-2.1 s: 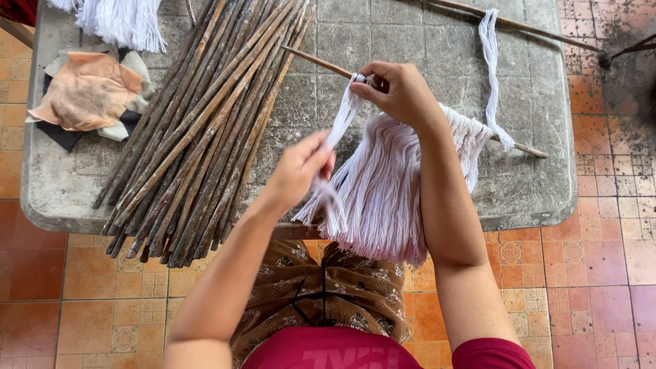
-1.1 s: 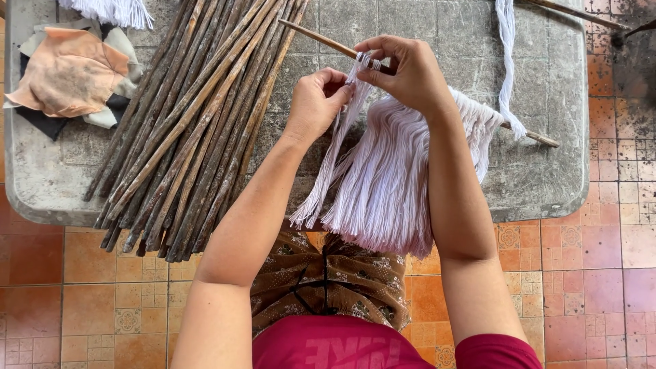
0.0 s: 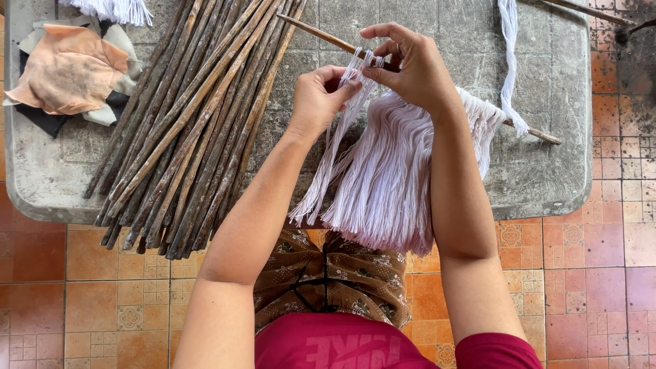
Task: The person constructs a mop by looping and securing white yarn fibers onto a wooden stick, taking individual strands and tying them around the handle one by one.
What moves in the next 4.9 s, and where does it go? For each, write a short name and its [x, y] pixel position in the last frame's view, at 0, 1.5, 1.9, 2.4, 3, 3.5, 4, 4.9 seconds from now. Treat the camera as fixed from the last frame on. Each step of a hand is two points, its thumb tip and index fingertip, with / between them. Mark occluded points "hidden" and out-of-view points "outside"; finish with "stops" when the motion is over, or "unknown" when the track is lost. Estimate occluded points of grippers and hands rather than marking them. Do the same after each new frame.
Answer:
left hand: [362, 85]/[358, 77] [350, 79]/[342, 78] [367, 82]/[364, 85] [352, 87]/[351, 77] [358, 86]/[353, 84] [356, 85]/[350, 83] [350, 86]/[345, 74] [343, 91]/[347, 75]

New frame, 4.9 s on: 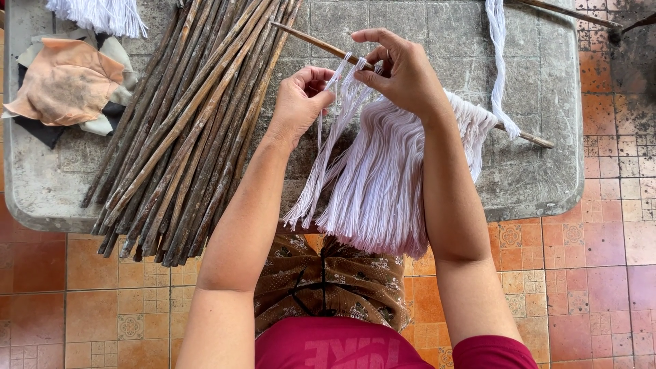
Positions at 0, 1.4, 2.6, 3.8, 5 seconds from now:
left hand: [334, 95]/[337, 80] [348, 86]/[339, 83] [356, 93]/[351, 84] [372, 94]/[366, 95] [365, 90]/[362, 90]

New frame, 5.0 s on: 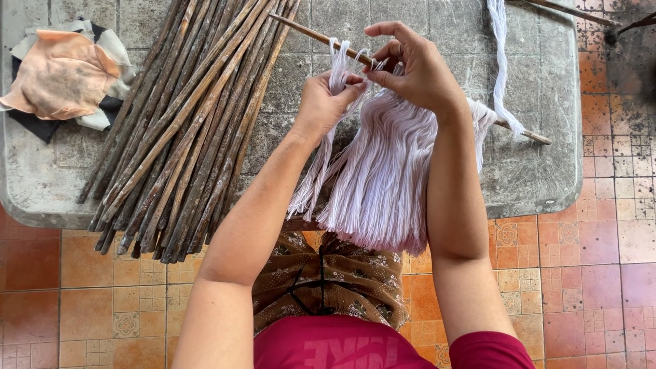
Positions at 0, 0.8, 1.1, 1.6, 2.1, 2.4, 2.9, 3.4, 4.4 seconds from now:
wooden stick draped with white yarn: [400, 126] [401, 129] [399, 128] [394, 130] [387, 131] [390, 134] stops
bare dark wooden stick: hidden hidden hidden hidden hidden hidden hidden [282, 115] [113, 146]
left hand: [367, 86]/[364, 86] [356, 76]/[355, 73] [350, 71]/[349, 76] [317, 157]/[338, 154] [250, 234]/[257, 231] [148, 94]/[139, 80] [145, 71]/[133, 74] [265, 136]/[276, 119] [178, 124]/[167, 121]
right hand: [365, 78]/[366, 35] [371, 83]/[365, 38] [366, 81]/[361, 38] [372, 69]/[335, 23] [362, 60]/[333, 32] [349, 62]/[352, 48] [352, 71]/[349, 56] [358, 71]/[354, 54] [363, 72]/[353, 53]

